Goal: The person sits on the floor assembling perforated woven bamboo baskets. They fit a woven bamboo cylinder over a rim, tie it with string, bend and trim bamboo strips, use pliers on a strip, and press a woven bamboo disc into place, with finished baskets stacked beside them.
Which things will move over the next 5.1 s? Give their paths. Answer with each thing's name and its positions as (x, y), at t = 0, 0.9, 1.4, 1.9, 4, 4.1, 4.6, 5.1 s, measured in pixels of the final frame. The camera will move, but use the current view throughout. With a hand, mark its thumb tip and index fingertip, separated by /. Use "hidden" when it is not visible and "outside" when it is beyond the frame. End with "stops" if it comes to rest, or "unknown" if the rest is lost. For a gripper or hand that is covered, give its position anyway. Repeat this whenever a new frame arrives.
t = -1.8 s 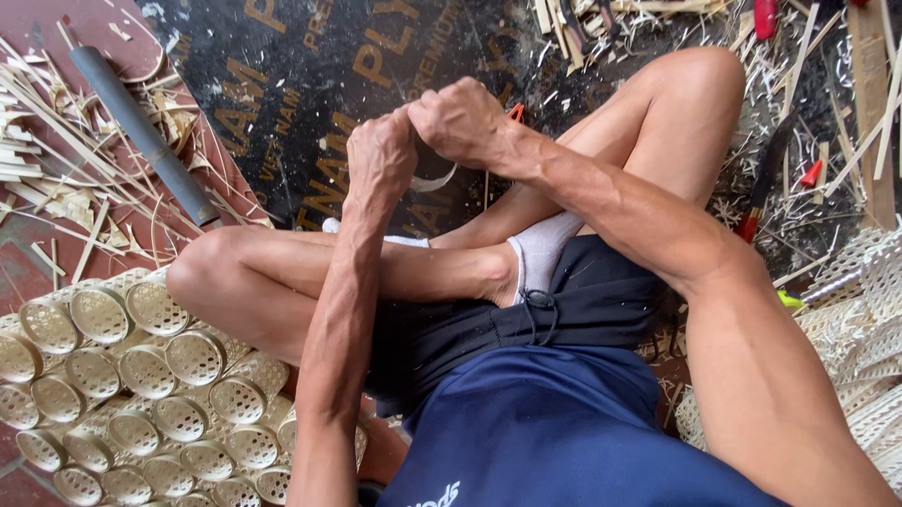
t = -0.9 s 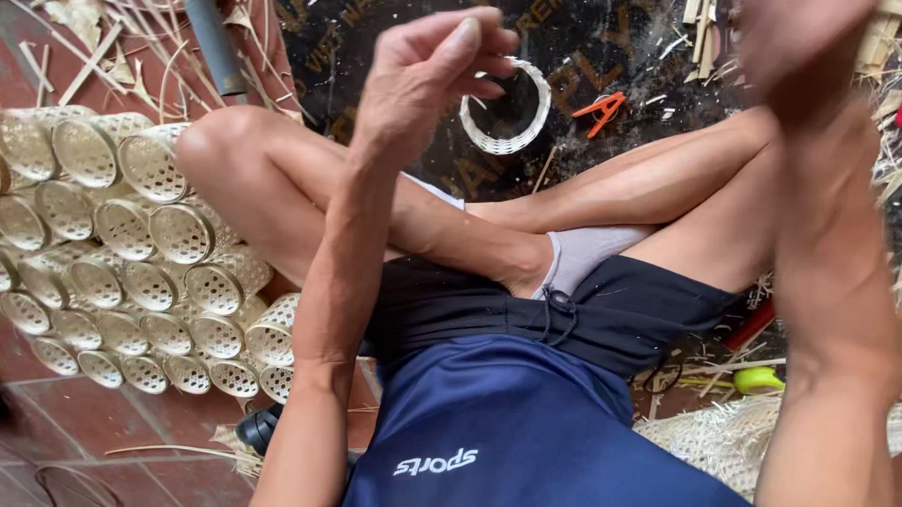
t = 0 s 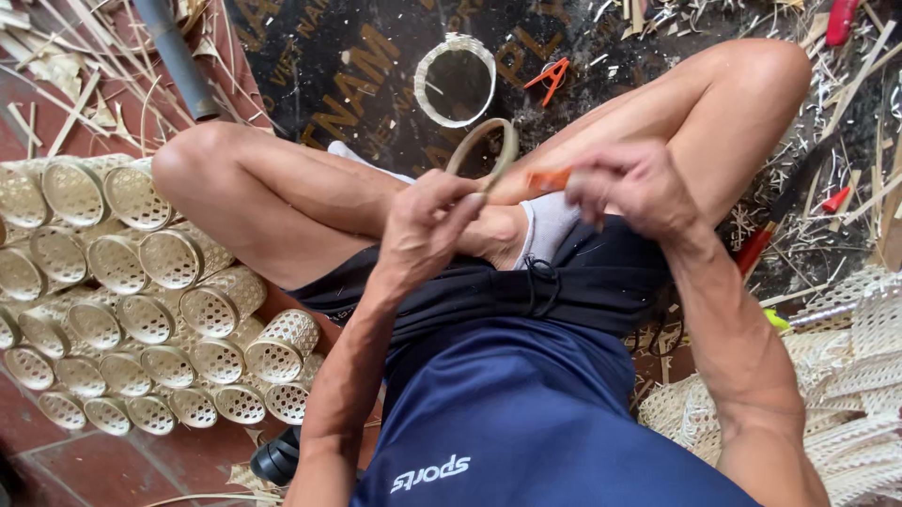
woven bamboo cylinder: (455, 80) (455, 80) (455, 80) (455, 80) hidden hidden hidden (464, 43)
bamboo rim ring: (482, 159) (506, 102) (511, 148) (465, 93) hidden hidden hidden (472, 76)
orange spring clamp: (551, 179) outside hidden hidden hidden hidden hidden hidden
orange spring clamp: (550, 77) outside hidden hidden hidden hidden hidden hidden
left hand: (480, 196)/(482, 186) (437, 129)/(464, 113) (468, 172)/(486, 168) (426, 112)/(396, 71) unknown
right hand: (576, 167)/(563, 157) outside (627, 66)/(601, 63) (500, 70)/(490, 50) unknown

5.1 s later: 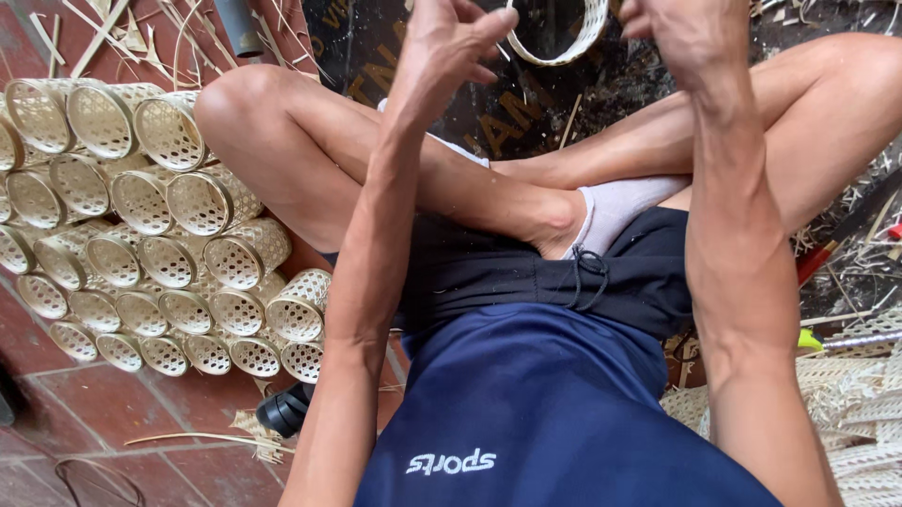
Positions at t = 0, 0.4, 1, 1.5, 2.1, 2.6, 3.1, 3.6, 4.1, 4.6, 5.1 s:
woven bamboo cylinder: (557, 21) (553, 41) (556, 21) stops
gray pipe: (238, 24) (238, 24) (238, 24) (238, 24) outside (661, 55) (693, 92) (659, 95) (811, 250) (771, 33) (818, 290)
long flat bamboo strip: hidden hidden hidden outside outside (837, 228) (801, 266) (715, 268) (489, 142) (713, 242) (683, 231)
left hand: (503, 13)/(488, 14) (520, 24)/(518, 27) (427, 34)/(419, 29) outside outside (596, 177)/(617, 102) (612, 148)/(625, 186) (570, 156)/(613, 201) (610, 264)/(642, 275) (587, 156)/(590, 72) (641, 298)/(706, 279)
right hand: outside (594, 25)/(596, 27) outside outside outside (901, 241)/outside (779, 268)/(805, 231) (882, 311)/(850, 276) (663, 106)/(551, 132) (790, 313)/(796, 281) (733, 192)/(663, 195)

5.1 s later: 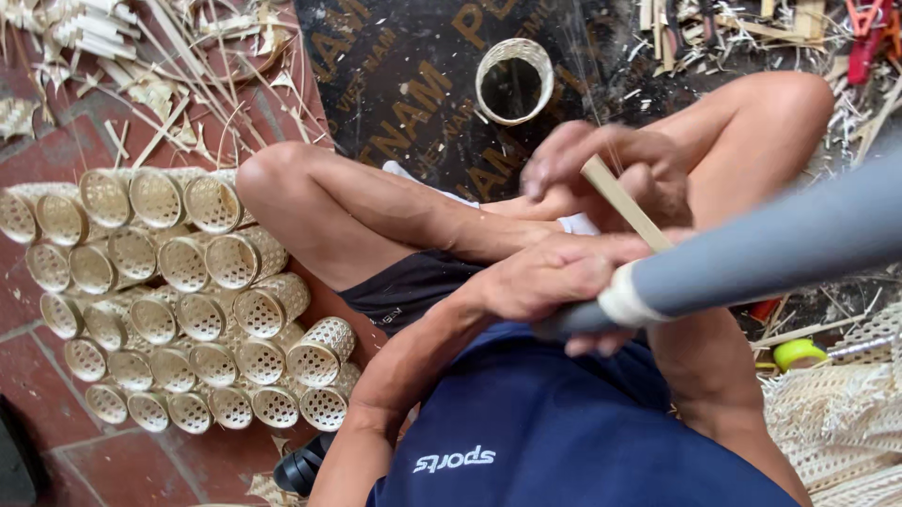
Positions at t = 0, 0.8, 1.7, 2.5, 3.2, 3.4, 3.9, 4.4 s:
woven bamboo cylinder: (514, 80) (514, 80) (514, 80) (514, 80) (514, 80) (514, 80) (505, 109) (538, 109)
gray pipe: (754, 256) (709, 112) (642, 101) (279, 97) (308, 114) stops
long flat bamboo strip: (630, 218) (619, 197) (580, 224) (568, 151) (579, 164) (678, 133) (711, 163) (707, 160)
left hand: (610, 282)/(666, 265) (587, 220)/(590, 165) (534, 174)/(547, 203) (271, 46)/(250, 38) (472, 132)/(489, 107) (491, 77)/(487, 60) (475, 101)/(465, 111) (520, 128)/(520, 135)
right hand: (650, 175)/(604, 189) (640, 216)/(638, 225) (606, 161)/(571, 132) (614, 94)/(634, 48) (674, 108)/(665, 97) (772, 93)/(754, 82) (782, 156)/(768, 155) (795, 157)/(771, 156)

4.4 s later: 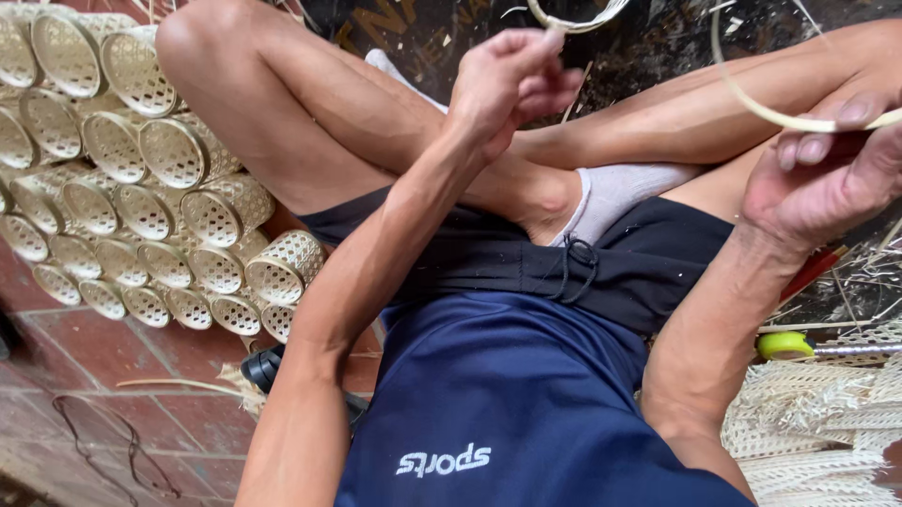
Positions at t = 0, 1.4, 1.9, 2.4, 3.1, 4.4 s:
woven bamboo cylinder: (578, 7) outside outside (591, 11) outside outside
long flat bamboo strip: (775, 117) (575, 51) (568, 62) (572, 65) (569, 60) (562, 68)
left hand: (548, 32)/(547, 41) (541, 75)/(567, 44) (544, 64)/(554, 55) (533, 81)/(538, 61) (534, 79)/(538, 63) (522, 82)/(543, 53)
right hand: (893, 137)/(860, 128) (606, 77)/(599, 59) (606, 76)/(597, 59) (607, 68)/(603, 57) (597, 52)/(605, 57) (597, 78)/(593, 62)

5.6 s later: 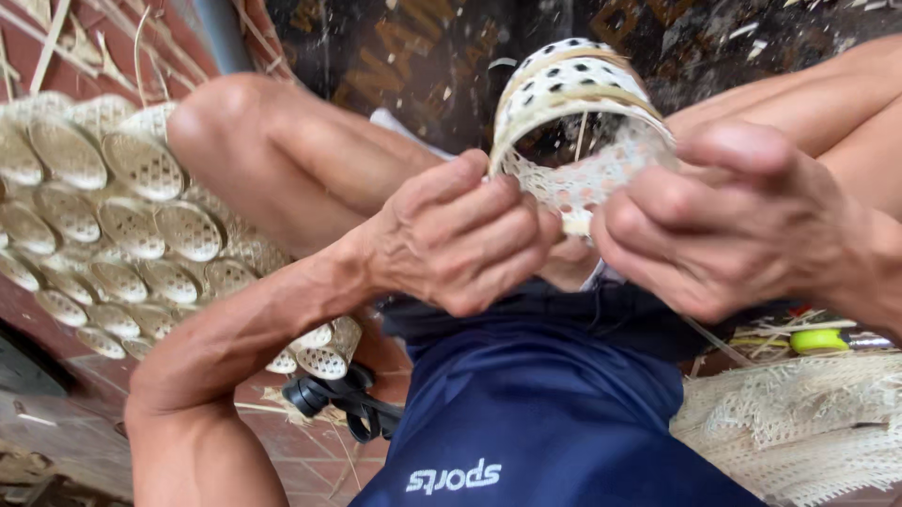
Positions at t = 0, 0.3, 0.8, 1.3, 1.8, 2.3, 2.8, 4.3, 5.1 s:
woven bamboo cylinder: (581, 134) (582, 299) (505, 297) (486, 268) (492, 259) (485, 265) (484, 252) (479, 259) (461, 250)
bamboo rim ring: (578, 59) (562, 236) (471, 256) (461, 227) (476, 218) hidden hidden (463, 217) hidden
long flat bamboo strip: (578, 106) (584, 320) (486, 270) (472, 244) (486, 249) (459, 249) (468, 210) (478, 254) (460, 224)
left hand: (521, 241)/(537, 209) (507, 419)/(522, 395) (499, 364)/(519, 346) (484, 331)/(499, 308) (476, 342)/(498, 310) (482, 335)/(499, 308) (467, 314)/(483, 301) (454, 312)/(449, 312) (454, 287)/(457, 285)
right hand: (651, 227)/(630, 211) (643, 391)/(624, 376) (527, 293)/(546, 267) (500, 250)/(509, 234) (530, 262)/(532, 242) (478, 251)/(464, 227) (521, 299)/(511, 291) (535, 314)/(521, 305) (509, 283)/(500, 272)

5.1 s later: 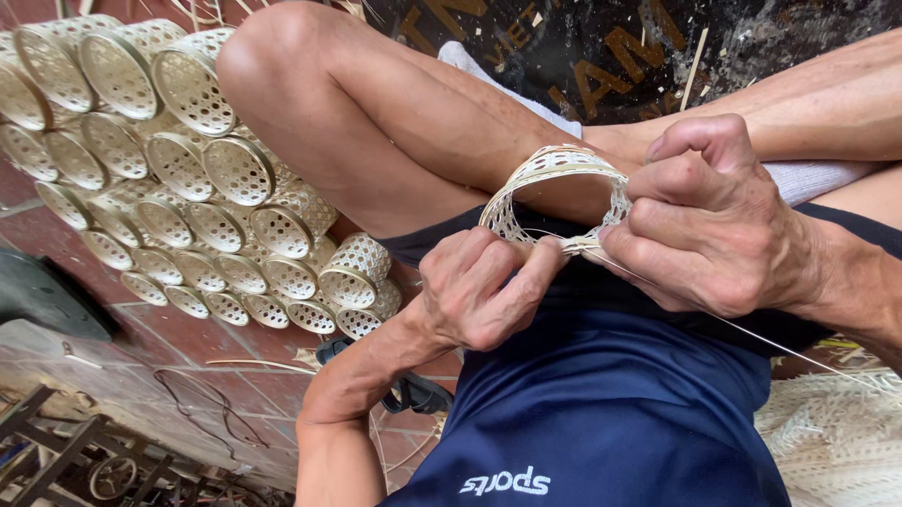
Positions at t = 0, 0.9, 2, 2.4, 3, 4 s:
woven bamboo cylinder: (558, 201) (548, 210) (558, 209) (562, 206) (579, 238) (591, 286)
long flat bamboo strip: (561, 169) (548, 167) (548, 162) (553, 162) (573, 174) (582, 233)
left hand: (541, 248)/(553, 243) (539, 262)/(562, 247) (538, 273)/(552, 252) (545, 272)/(566, 249) (560, 271)/(574, 238) (579, 332)/(581, 304)
right hand: (613, 245)/(610, 230) (591, 249)/(620, 247) (591, 269)/(584, 246) (594, 270)/(590, 245) (632, 282)/(613, 239) (634, 320)/(618, 302)

